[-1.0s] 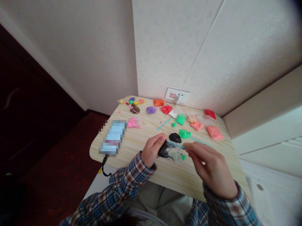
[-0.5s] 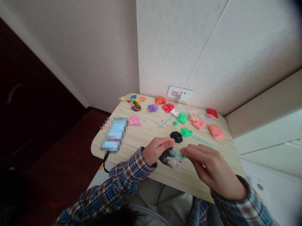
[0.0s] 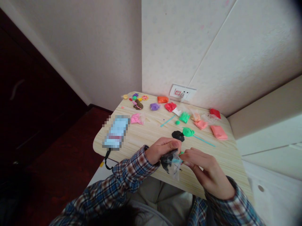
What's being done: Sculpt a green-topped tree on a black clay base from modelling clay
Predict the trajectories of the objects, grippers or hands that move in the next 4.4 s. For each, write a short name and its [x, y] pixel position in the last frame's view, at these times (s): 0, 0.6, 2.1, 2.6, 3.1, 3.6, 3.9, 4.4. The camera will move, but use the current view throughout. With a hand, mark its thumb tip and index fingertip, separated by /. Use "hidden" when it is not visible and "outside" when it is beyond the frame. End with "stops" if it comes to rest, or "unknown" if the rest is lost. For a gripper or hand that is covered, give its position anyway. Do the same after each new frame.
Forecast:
plastic bag of black clay: [170, 162] [175, 142] [177, 153] [172, 150] [163, 137] [155, 133] [148, 132] [149, 122]
teal plastic clay knife: [178, 161] [187, 150] [185, 155] [180, 155] [171, 140] [150, 142] [165, 131] [166, 137]
small piece of black clay: hidden hidden hidden hidden hidden [147, 135] [164, 124] [162, 131]
left hand: [185, 142]/[175, 157] [175, 135]/[182, 130] [181, 158]/[183, 151] [173, 147]/[167, 149] [169, 134]/[163, 137] [161, 135]/[160, 133] [148, 130]/[152, 127] [150, 126]/[153, 117]
right hand: [185, 161]/[178, 166] [193, 154]/[187, 154] [186, 156]/[187, 166] [179, 153]/[178, 168] [170, 140]/[170, 151] [155, 138]/[156, 147] [166, 132]/[165, 141] [168, 140]/[167, 149]

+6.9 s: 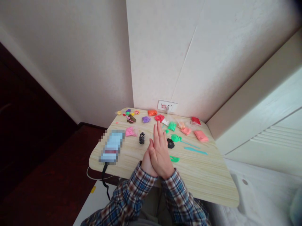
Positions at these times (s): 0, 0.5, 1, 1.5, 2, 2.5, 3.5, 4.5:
teal plastic clay knife: [195, 151] [195, 151] [195, 151] [196, 152] [197, 154] [156, 154] [146, 154] [145, 156]
left hand: [153, 136]/[162, 129] [158, 153]/[152, 136] [152, 159]/[153, 153] [150, 158]/[153, 155] [150, 174]/[153, 154] [148, 172]/[149, 153] [146, 170]/[150, 155] [143, 168]/[148, 157]
right hand: [149, 143]/[155, 124] [156, 157]/[157, 147] [153, 159]/[150, 157] [199, 152]/[200, 151] [201, 155]/[203, 158] [161, 156]/[161, 164] [160, 164]/[151, 157] [156, 165]/[149, 158]

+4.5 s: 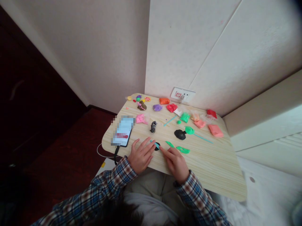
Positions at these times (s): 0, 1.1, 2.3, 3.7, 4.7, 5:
teal plastic clay knife: [158, 146] [156, 149] [158, 147] [157, 147] [153, 149] [152, 149]
left hand: [152, 156]/[158, 146] [150, 155]/[155, 144] [149, 153]/[158, 144] [145, 153]/[155, 143] stops
right hand: [165, 154]/[158, 147] [161, 153]/[155, 149] [163, 152]/[156, 148] [163, 155]/[158, 148] [159, 157]/[154, 150] [158, 158]/[153, 151]

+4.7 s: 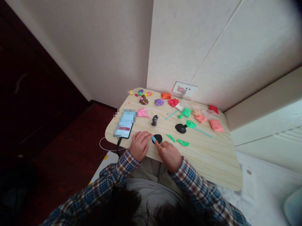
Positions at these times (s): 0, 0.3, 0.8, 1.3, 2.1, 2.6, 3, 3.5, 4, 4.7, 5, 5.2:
teal plastic clay knife: [154, 140] [153, 140] [156, 138] [184, 138] [213, 141] stops
small piece of black clay: [157, 139] [157, 139] [157, 139] [157, 139] [157, 139] [157, 140] [157, 139] [158, 139] [157, 139] [167, 128] [174, 128] [174, 128]
green-topped clay tree on black base: [183, 127] [183, 127] [183, 127] [183, 127] [183, 126] [189, 123] [192, 123] [189, 125] [187, 125] [186, 128] [188, 125] [186, 124]
left hand: [147, 143]/[154, 135] [146, 142]/[154, 135] [148, 142]/[154, 135] [159, 139]/[161, 131] [163, 138]/[165, 137] [161, 136]/[163, 134] [159, 135]/[163, 133] [159, 136]/[161, 131] [160, 136]/[161, 133] [172, 123]/[170, 120] [181, 126]/[176, 122] [184, 125]/[178, 121]
right hand: [160, 148]/[155, 141] [159, 149]/[155, 142] [163, 146]/[158, 140] [189, 152]/[184, 140] [185, 128]/[185, 125] [187, 123]/[184, 122] [189, 124]/[184, 124] [186, 125]/[182, 124] [185, 126]/[182, 125] [185, 129]/[179, 129] [186, 128]/[183, 127] [184, 129]/[182, 129]

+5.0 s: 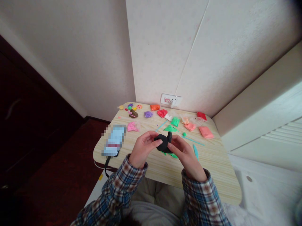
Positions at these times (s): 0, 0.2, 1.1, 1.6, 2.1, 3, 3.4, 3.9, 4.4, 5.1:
small piece of black clay: [161, 143] [160, 142] [153, 142] [154, 129] [165, 98] [172, 90] [171, 89] [171, 91] [160, 101] [163, 149]
green-topped clay tree on black base: [169, 140] [167, 140] [168, 142] [174, 125] [192, 97] [189, 89] [187, 90] [189, 89] [171, 127] [171, 139]
left hand: [163, 141]/[159, 137] [164, 141]/[160, 136] [158, 140]/[156, 139] [160, 123]/[157, 126] [174, 88]/[170, 91] [181, 81]/[182, 83] [180, 79]/[179, 85] [183, 83]/[181, 85] [168, 94]/[167, 100] [168, 150]/[167, 146]
right hand: [167, 144]/[166, 141] [165, 145]/[165, 144] [167, 143]/[166, 144] [173, 125]/[171, 127] [192, 96]/[189, 97] [188, 88]/[184, 92] [187, 88]/[184, 92] [191, 87]/[183, 87] [173, 126]/[171, 128] [182, 141]/[178, 138]

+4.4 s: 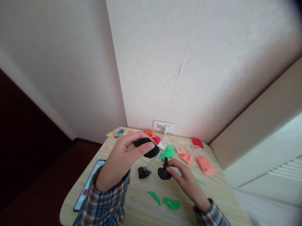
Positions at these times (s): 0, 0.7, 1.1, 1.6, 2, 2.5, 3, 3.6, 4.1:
teal plastic clay knife: outside outside outside outside [213, 221] [214, 210] [148, 212] [140, 209] [136, 207]
small piece of black clay: [147, 148] [155, 211] outside outside [159, 219] [137, 204] [135, 212] [134, 207] [134, 209]
green-topped clay tree on black base: [165, 168] [166, 182] stops
left hand: [155, 144]/[153, 150] [161, 215]/[159, 206] outside/[160, 220] outside/[163, 224] [158, 219]/[156, 215] [136, 203]/[135, 201] [134, 207]/[132, 200] [133, 203]/[129, 197] outside/[133, 208]
right hand: [167, 166]/[165, 168] [179, 195]/[175, 187] [162, 224]/[161, 222] [164, 222]/[165, 224] [189, 214]/[192, 210] [217, 220]/[222, 225] [154, 220]/[154, 223] [147, 217]/[148, 221] [145, 219]/[141, 224]

